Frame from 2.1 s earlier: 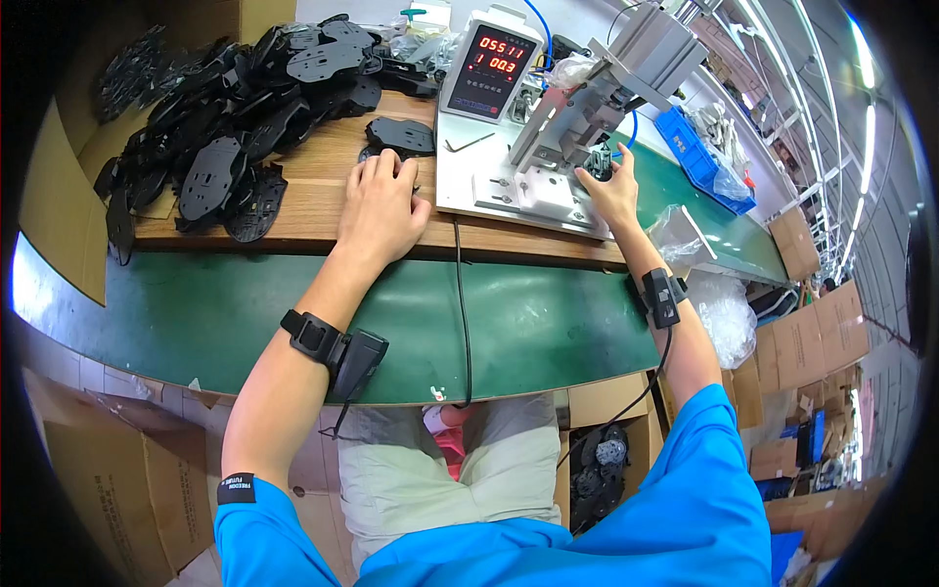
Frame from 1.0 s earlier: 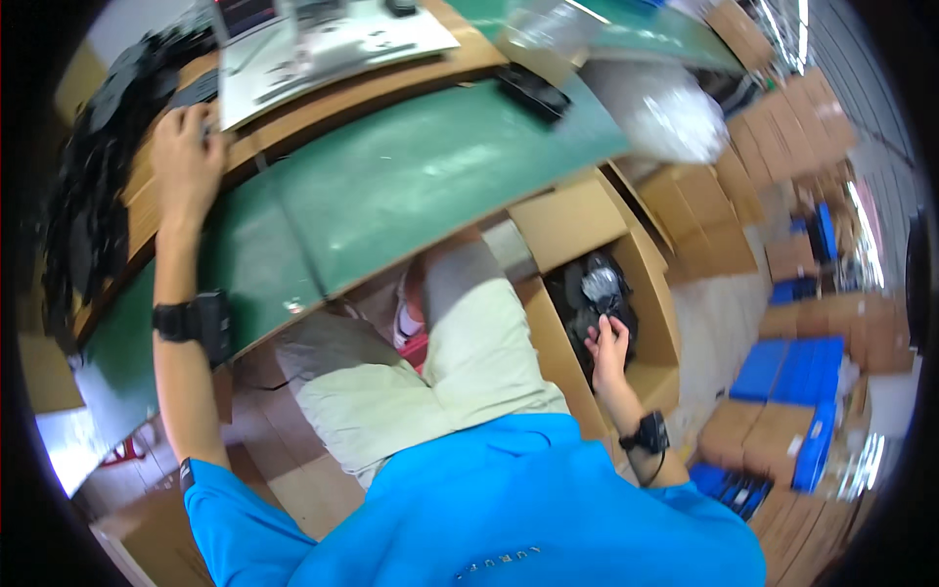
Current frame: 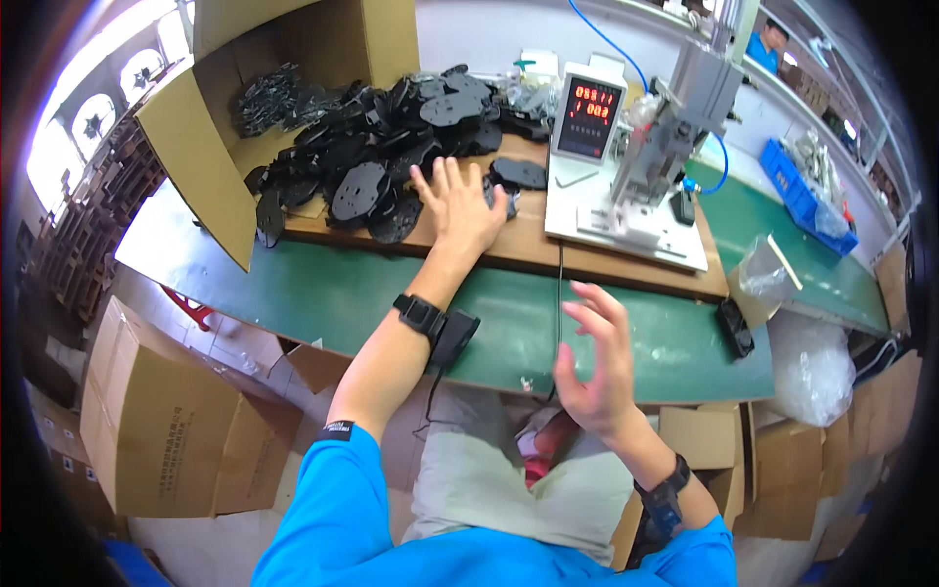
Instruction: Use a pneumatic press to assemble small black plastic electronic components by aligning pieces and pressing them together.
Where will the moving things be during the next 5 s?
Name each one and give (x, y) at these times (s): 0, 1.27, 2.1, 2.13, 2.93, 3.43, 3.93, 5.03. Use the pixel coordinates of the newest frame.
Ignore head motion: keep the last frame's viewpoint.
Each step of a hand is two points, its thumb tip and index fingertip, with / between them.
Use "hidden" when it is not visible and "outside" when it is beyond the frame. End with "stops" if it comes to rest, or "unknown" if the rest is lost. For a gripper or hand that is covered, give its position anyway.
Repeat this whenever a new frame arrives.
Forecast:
black oval plastic plate: (359, 191) (672, 414) (657, 226) (657, 223) (648, 223) (644, 222) (644, 222) (637, 220)
black oval plastic plate: (502, 200) (518, 185) (527, 204) (526, 202) (526, 199) (526, 201) (527, 202) (510, 202)
left hand: (497, 190)/(469, 167) (544, 189)/(513, 161) (537, 208)/(530, 193) (536, 208)/(528, 193) (534, 214)/(527, 197) (531, 210)/(527, 196) (523, 216)/(529, 195) (513, 209)/(518, 189)
right hand: (567, 348)/(569, 305) (680, 510)/(767, 481) (670, 256)/(664, 239) (668, 253)/(662, 236) (656, 256)/(647, 233) (653, 255)/(645, 236) (656, 252)/(644, 236) (653, 236)/(645, 227)

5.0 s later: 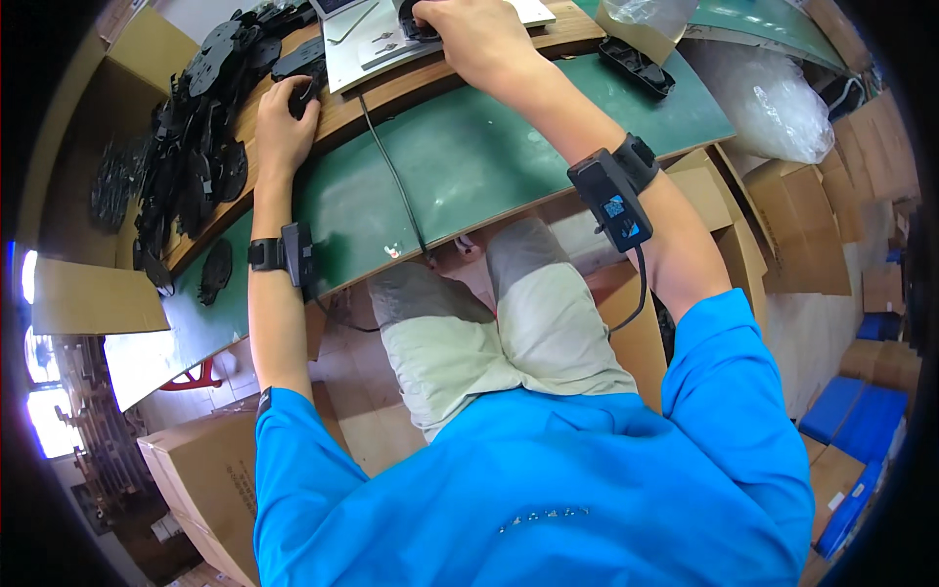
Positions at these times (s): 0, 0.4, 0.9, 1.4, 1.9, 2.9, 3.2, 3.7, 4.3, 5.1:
black oval plastic plate: (417, 18) (414, 21) (420, 23) (429, 17) (468, 8) (700, 265) (700, 265) hidden hidden hidden
black oval plastic plate: (302, 95) (299, 95) (302, 95) (302, 85) (348, 43) (436, 15) stops
left hand: (312, 97)/(306, 78) (310, 97)/(304, 78) (311, 96)/(306, 78) (307, 90)/(301, 69) (337, 83)/(341, 48) (423, 45)/(434, 14) (427, 45)/(435, 14) (428, 50)/(429, 4) (293, 60)/(272, 38) (295, 31)/(269, 20)
right hand: (446, 20)/(432, 18) (441, 18)/(427, 17) (446, 16)/(431, 17) (457, 31)/(431, 18) (495, 23)/(472, 4) (699, 323)/(702, 303) (690, 301)/(687, 278) (518, 86)/(479, 24) (465, 44)/(441, 22) (467, 36)/(444, 20)

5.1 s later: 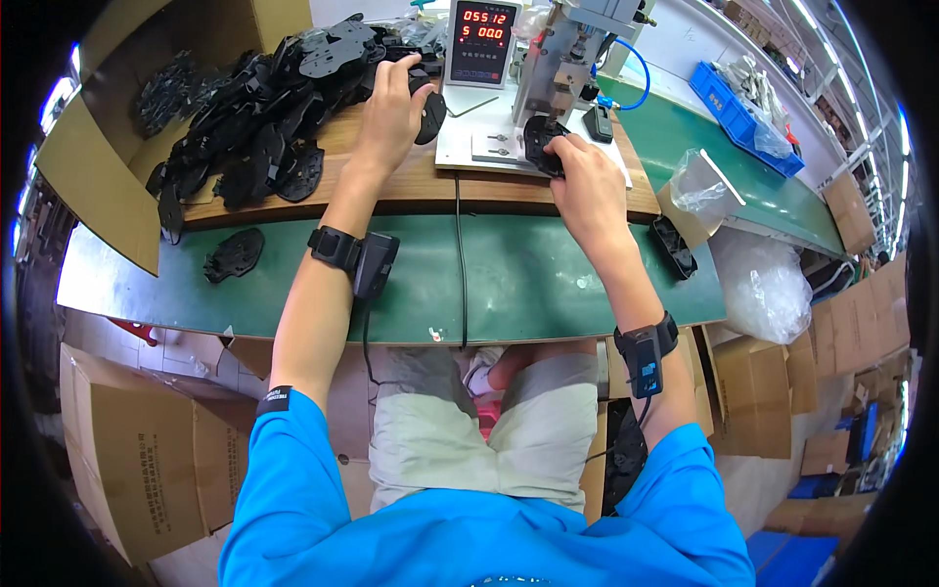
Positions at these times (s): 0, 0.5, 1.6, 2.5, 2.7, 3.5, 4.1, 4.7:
black oval plastic plate: (546, 145) (584, 173) (659, 428) hidden hidden hidden hidden hidden
black oval plastic plate: (430, 117) hidden (554, 146) (549, 142) (558, 146) (544, 146) stops
black oval plastic plate: (233, 255) (233, 255) (233, 255) (233, 255) (233, 255) (233, 255) (299, 312) (365, 264)
left hand: (430, 85)/(415, 58) (445, 97)/(435, 67) (533, 165)/(552, 148) (525, 169)/(553, 147) (525, 165)/(554, 140) (297, 250)/(292, 201) (280, 355)/(303, 296) (330, 301)/(360, 252)
right hand: (563, 176)/(555, 153) (593, 202)/(595, 173) (637, 455)/(645, 444) (631, 433)/(639, 419) (632, 378)/(634, 364) (553, 176)/(547, 149) (551, 178)/(549, 154) (559, 166)/(551, 153)

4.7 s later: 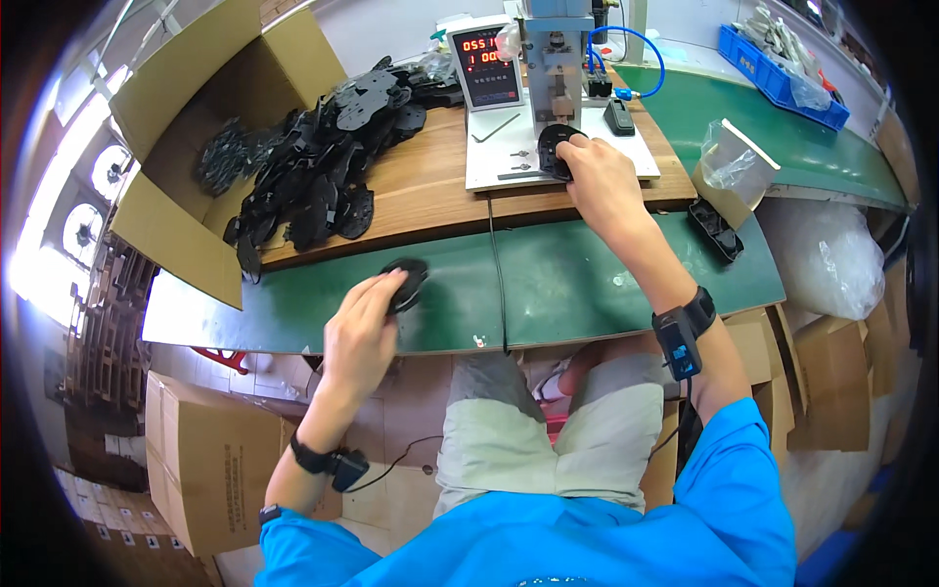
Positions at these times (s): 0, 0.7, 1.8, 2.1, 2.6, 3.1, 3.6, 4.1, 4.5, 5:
black oval plastic plate: (560, 151) (712, 440) hidden hidden hidden hidden hidden hidden hidden hidden
black oval plastic plate: (403, 285) (564, 149) (563, 151) (572, 151) (568, 150) (562, 151) (563, 151) (563, 150) (561, 150) (678, 251)
black oval plastic plate: (355, 211) (355, 211) (355, 211) (355, 211) (355, 211) (355, 211) (406, 219) (414, 220) (414, 215) (549, 158)
left hand: (384, 318)/(402, 275) (547, 172)/(565, 148) (550, 182)/(555, 140) (562, 182)/(561, 134) (561, 185)/(560, 141) (447, 193)/(435, 154) (408, 248)/(408, 212) (419, 252)/(416, 216) (411, 249)/(420, 219) (538, 196)/(561, 164)
right hand: (579, 169)/(568, 158) (707, 437)/(712, 422) (653, 330)/(648, 299) (588, 184)/(578, 150) (585, 179)/(577, 158) (581, 182)/(574, 160) (583, 178)/(576, 160) (584, 177)/(576, 161) (584, 173)/(575, 162) (685, 271)/(687, 252)

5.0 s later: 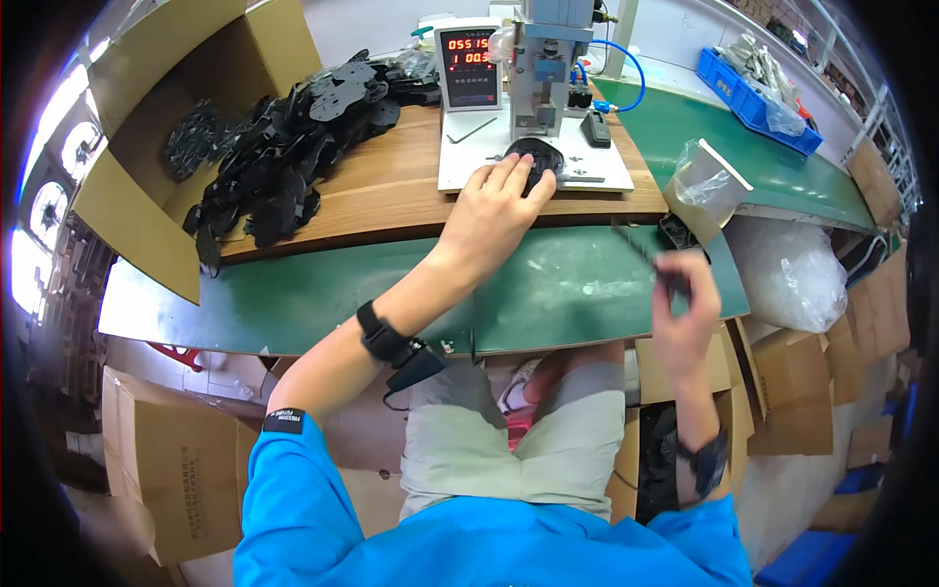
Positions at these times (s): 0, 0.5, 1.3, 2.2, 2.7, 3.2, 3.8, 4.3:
black oval plastic plate: (653, 264) (690, 432) hidden hidden hidden hidden hidden hidden
black oval plastic plate: (534, 164) (545, 152) (544, 154) (540, 161) (541, 161) (541, 158) (540, 159) (627, 369)
black oval plastic plate: hidden hidden hidden hidden (272, 247) (276, 254) (401, 188) (541, 156)
left hand: (515, 201)/(542, 172) (530, 188)/(554, 162) (536, 183)/(546, 143) (385, 208)/(385, 155) (258, 266)/(259, 233) (284, 252)/(276, 239) (381, 229)/(395, 187) (525, 187)/(551, 162)
right hand: (658, 284)/(662, 266) (679, 456)/(687, 441) (564, 215)/(560, 168) (563, 192)/(555, 167) (560, 190)/(551, 166) (555, 191)/(549, 166) (556, 190)/(550, 168) (624, 388)/(639, 373)

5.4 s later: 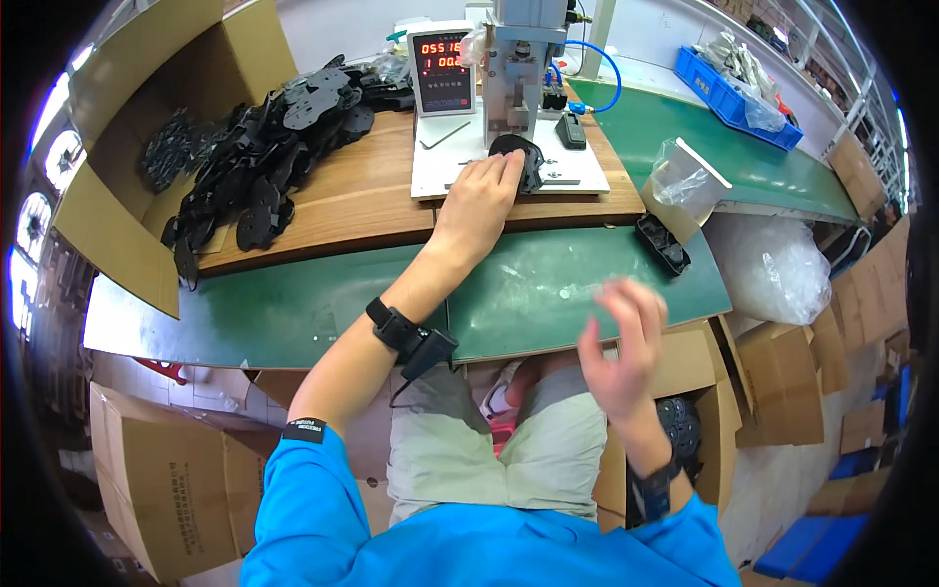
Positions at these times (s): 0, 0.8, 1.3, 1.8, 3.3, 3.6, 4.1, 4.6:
black oval plastic plate: (516, 161) (520, 164) (515, 163) (514, 162) (683, 437) hidden hidden hidden
black oval plastic plate: hidden hidden (271, 221) (305, 237) (519, 162) stops
black oval plastic plate: hidden hidden hidden hidden (263, 230) (263, 230) (263, 230) (298, 233)
left hand: (499, 189)/(520, 152) (300, 218)/(322, 168) (253, 250)/(276, 207) (281, 251)/(308, 217) (500, 188)/(526, 161) (505, 185)/(522, 160) (416, 219)/(424, 171) (307, 268)/(302, 235)
right hand: (595, 323)/(599, 292) (543, 192)/(531, 166) (541, 185)/(531, 173) (537, 178)/(530, 172) (641, 384)/(645, 361) (556, 224)/(553, 169) (540, 196)/(535, 170) (535, 194)/(532, 173)

